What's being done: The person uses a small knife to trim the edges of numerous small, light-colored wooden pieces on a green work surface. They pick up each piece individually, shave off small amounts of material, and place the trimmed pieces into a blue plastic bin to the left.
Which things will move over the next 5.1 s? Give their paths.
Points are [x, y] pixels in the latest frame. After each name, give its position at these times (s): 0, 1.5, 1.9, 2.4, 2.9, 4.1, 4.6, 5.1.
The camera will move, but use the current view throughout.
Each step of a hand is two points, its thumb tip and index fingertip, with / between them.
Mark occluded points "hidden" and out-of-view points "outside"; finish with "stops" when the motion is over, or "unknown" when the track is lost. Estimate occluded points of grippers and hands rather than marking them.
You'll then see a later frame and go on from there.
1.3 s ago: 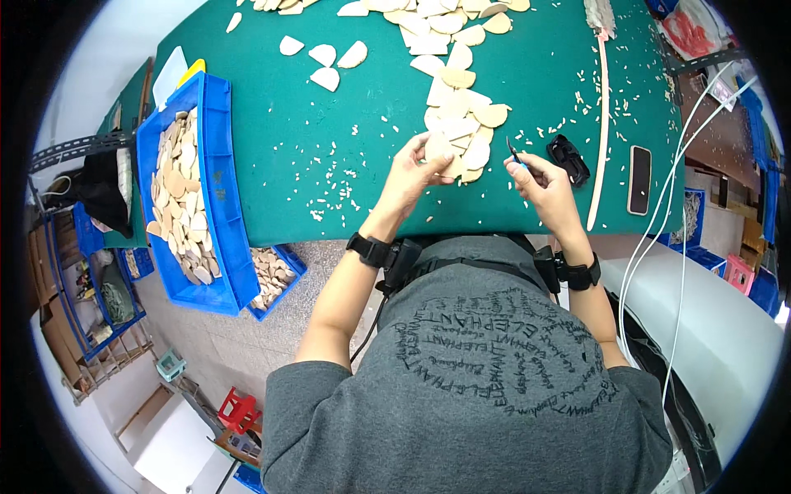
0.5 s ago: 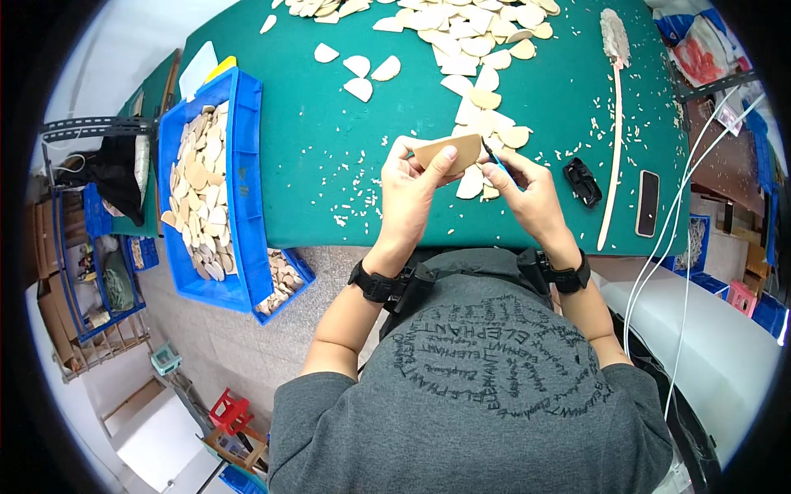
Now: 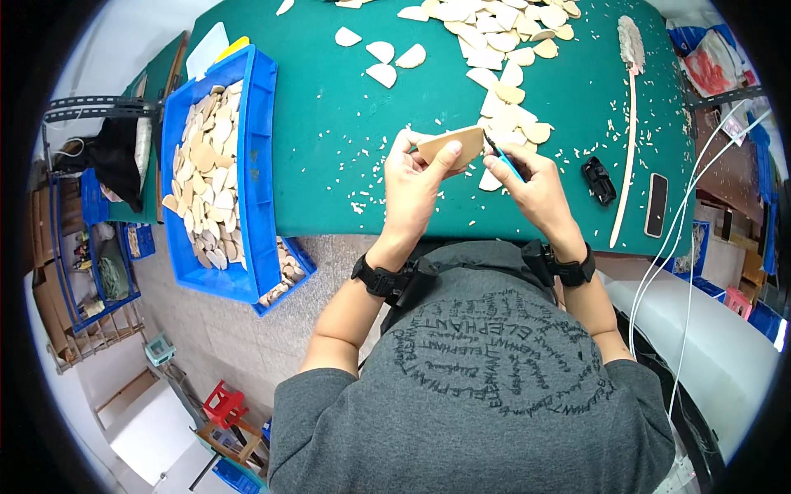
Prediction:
blue-handled cutters: [499, 154] [558, 137] [597, 172] [576, 167] [549, 155] [533, 161] [550, 141] [572, 155]
tan half-round wooden piece: [452, 147] [198, 188] hidden hidden hidden hidden hidden hidden
half-round wooden piece: [535, 131] [535, 131] [535, 131] [544, 136] [512, 144] [491, 154] [412, 139] hidden
left hand: [455, 145]/[439, 144] [190, 197]/[199, 181] [512, 123]/[506, 108] [549, 136]/[544, 125] [520, 145]/[512, 128] [503, 152]/[492, 137] [406, 136]/[398, 126] [480, 146]/[481, 121]
right hand: [486, 163]/[490, 157] [539, 140]/[541, 132] [584, 174]/[590, 159] [566, 165]/[569, 163] [535, 160]/[538, 145] [518, 165]/[514, 163] [539, 143]/[533, 145] [563, 158]/[557, 163]

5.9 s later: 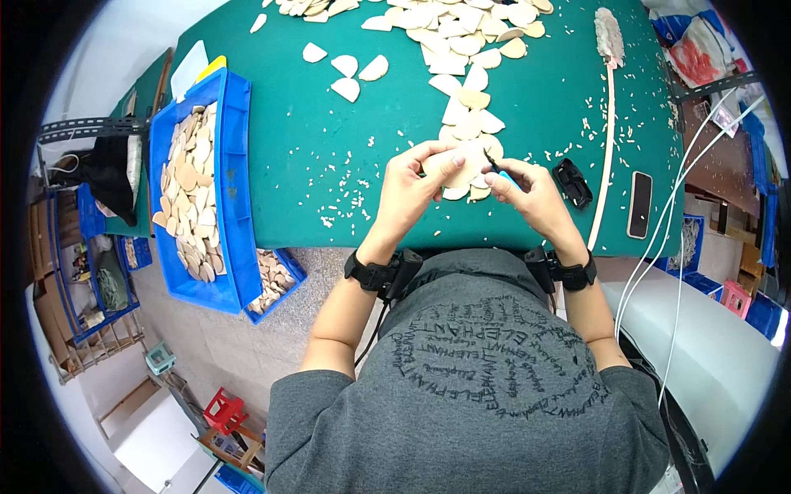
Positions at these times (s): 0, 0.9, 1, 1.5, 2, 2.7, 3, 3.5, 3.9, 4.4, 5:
blue-handled cutters: [499, 170] [492, 162] [490, 162] [464, 138] [556, 162] [511, 169] [495, 167] [490, 169] [505, 154] [529, 169] [498, 174]
half-round wooden piece: [457, 164] [368, 159] [346, 162] [400, 193] hidden hidden hidden hidden hidden hidden hidden
half-round wooden piece: hidden [464, 152] [464, 152] [464, 152] [464, 152] [463, 149] [450, 157] [339, 149] [271, 151] hidden hidden
half-round wooden piece: [455, 191] [455, 191] [455, 191] [455, 191] [455, 191] [455, 191] [455, 191] [455, 191] [455, 191] [458, 186] [456, 170]
left hand: [460, 160]/[460, 153] [359, 157]/[360, 150] [347, 160]/[350, 152] [385, 185]/[392, 180] [304, 144]/[289, 138] [456, 142]/[459, 139] [446, 149]/[451, 139] unknown
right hand: [488, 180]/[484, 171] [475, 166]/[477, 168] [470, 169]/[472, 165] [435, 157]/[439, 146] [537, 165]/[542, 152] [497, 174]/[493, 166] [480, 174]/[477, 161] [471, 175]/[471, 162] [486, 161]/[485, 155] [513, 171]/[513, 172] [485, 181]/[484, 171]

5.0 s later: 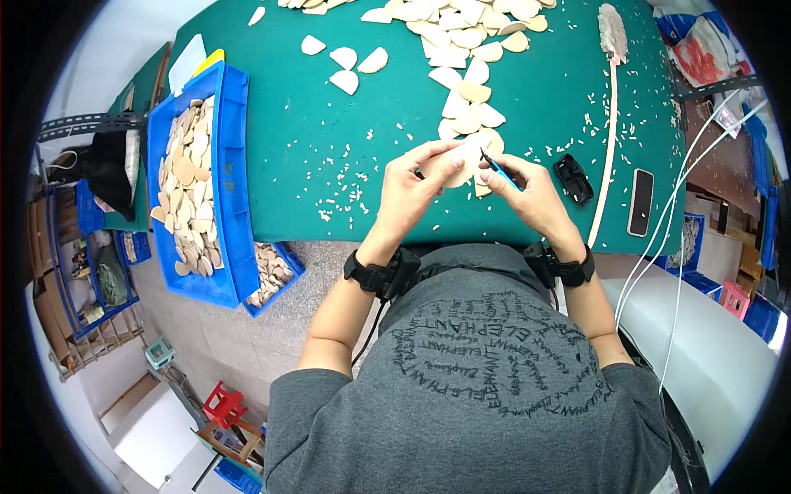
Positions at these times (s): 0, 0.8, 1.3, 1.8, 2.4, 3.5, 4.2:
blue-handled cutters: [498, 169] [484, 172] [505, 153] [549, 170] [506, 161] [503, 149] [533, 173]
half-round wooden piece: [455, 164] [431, 171] [195, 186] hidden hidden hidden hidden
half-round wooden piece: [473, 150] [473, 150] [473, 150] [476, 145] [464, 135] [266, 138] hidden
half-round wooden piece: [451, 152] [451, 152] [451, 152] [451, 152] [451, 152] [451, 152] [469, 146]
left hand: [458, 162]/[459, 147] [443, 165]/[442, 145] [193, 190]/[195, 185] [482, 155]/[463, 137] [465, 138]/[460, 120] [259, 147]/[261, 133] [473, 155]/[464, 143]
right hand: [485, 176]/[484, 165] [465, 177]/[468, 166] [488, 159]/[488, 160] [534, 170]/[533, 174] [489, 164]/[489, 157] [484, 151]/[484, 147] [518, 170]/[521, 170]

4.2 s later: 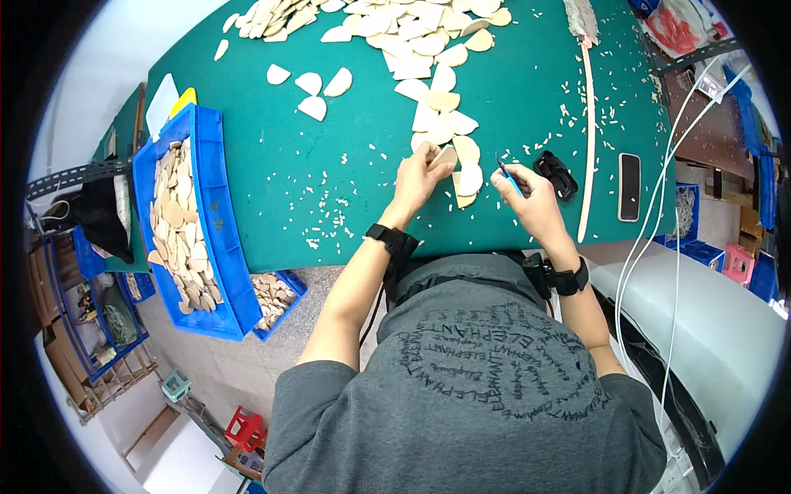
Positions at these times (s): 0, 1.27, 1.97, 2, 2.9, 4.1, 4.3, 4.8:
blue-handled cutters: [510, 179] [445, 174] [518, 173] [521, 174] [473, 174] [487, 164] [500, 168] [529, 173]
half-round wooden piece: [442, 159] [359, 210] hidden hidden hidden hidden hidden hidden
half-round wooden piece: [441, 130] [441, 130] [437, 127] [440, 127] [423, 174] [152, 270] hidden hidden
left hand: [450, 165]/[440, 154] [388, 188]/[383, 167] [442, 128]/[423, 111] [451, 129]/[432, 111] [433, 170]/[429, 149] [161, 254]/[162, 258] [311, 127]/[302, 125] [445, 118]/[438, 110]
right hand: [493, 179]/[499, 176] [433, 184]/[438, 186] [503, 174]/[505, 177] [506, 175]/[508, 177] [453, 182]/[459, 169] [470, 170]/[473, 170] [484, 174]/[487, 173] [515, 173]/[518, 173]

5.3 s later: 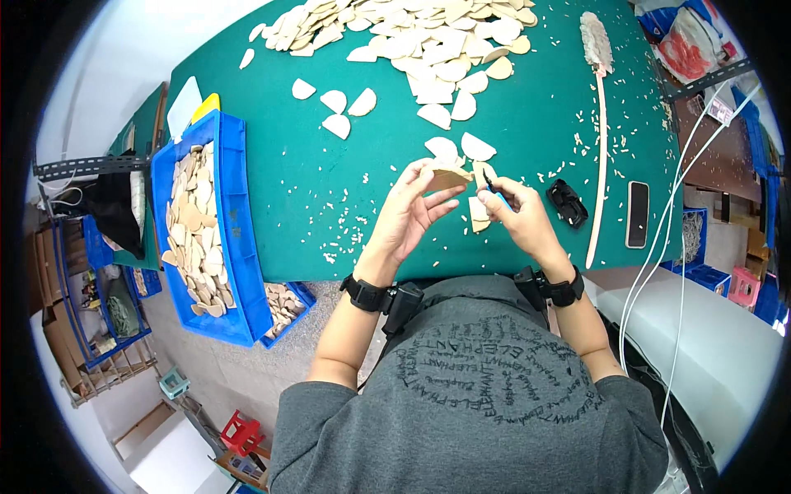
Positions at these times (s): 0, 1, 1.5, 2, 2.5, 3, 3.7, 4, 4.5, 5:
blue-handled cutters: [494, 191] [445, 208] [436, 206] [433, 195] [463, 213] [503, 212] [445, 195] [427, 199] [378, 204] [345, 209]
tan half-round wooden piece: [445, 179] [378, 220] [370, 220] [339, 226] [168, 250] hidden hidden hidden hidden hidden
half-round wooden piece: [447, 166] [447, 166] [447, 166] [447, 166] [447, 166] [448, 166] [388, 171] [374, 188] [321, 201] [281, 213]
left hand: [429, 172]/[441, 165] [403, 205]/[386, 189] [398, 203]/[381, 190] [371, 207]/[352, 193] [171, 242]/[159, 252] [434, 157]/[445, 145] [383, 171]/[383, 160] [378, 189]/[372, 177] [330, 201]/[323, 190] [293, 213]/[288, 203]
right hand: [480, 198]/[481, 195] [427, 216]/[436, 211] [419, 212]/[429, 207] [414, 200]/[421, 202] [445, 213]/[449, 215] [487, 209]/[489, 208] [427, 200]/[432, 194] [407, 204]/[414, 195] [358, 210]/[371, 202] [328, 213]/[341, 211]

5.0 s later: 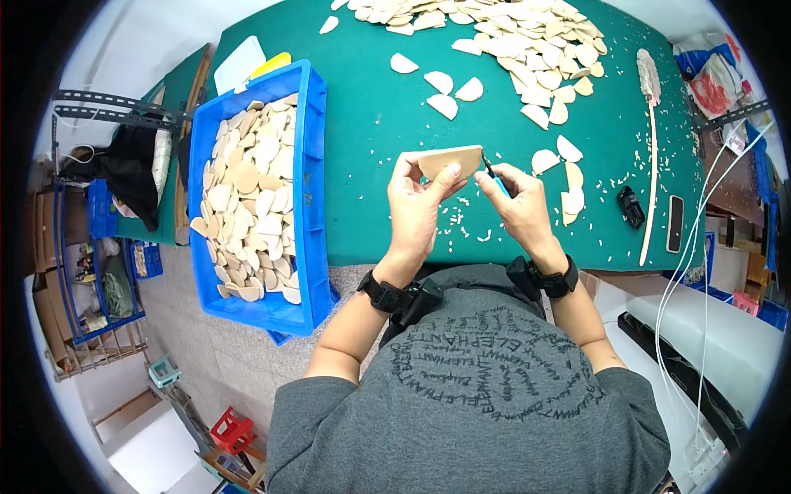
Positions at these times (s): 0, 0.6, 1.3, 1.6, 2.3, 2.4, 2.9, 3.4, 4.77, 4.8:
blue-handled cutters: [494, 177] [495, 149] [494, 160] [541, 187] [629, 91] [626, 78] [591, 27] [536, 38] [529, 4] [527, 8]
half-round wooden piece: [451, 162] [445, 181] [439, 175] [224, 189] hidden hidden hidden hidden hidden hidden
heap of half-round wooden pieces: [534, 40] [534, 40] [534, 40] [534, 40] [534, 40] [534, 40] [510, 23] [500, 37] [490, 40] [489, 41]
left hand: [456, 166]/[440, 158] [441, 182]/[450, 170] [431, 176]/[435, 167] [212, 192]/[229, 187] [385, 19]/[363, 22] [369, 16]/[349, 20] outside [469, 16]/[469, 12] outside [481, 1]/outside
right hand: [481, 176]/[483, 179] [477, 146]/[466, 147] [478, 159]/[465, 165] [525, 188]/[521, 184] [620, 84]/[618, 83] [616, 70]/[615, 69] [587, 26]/[585, 18] [533, 40]/[526, 28] [528, 7]/outside [528, 12]/outside

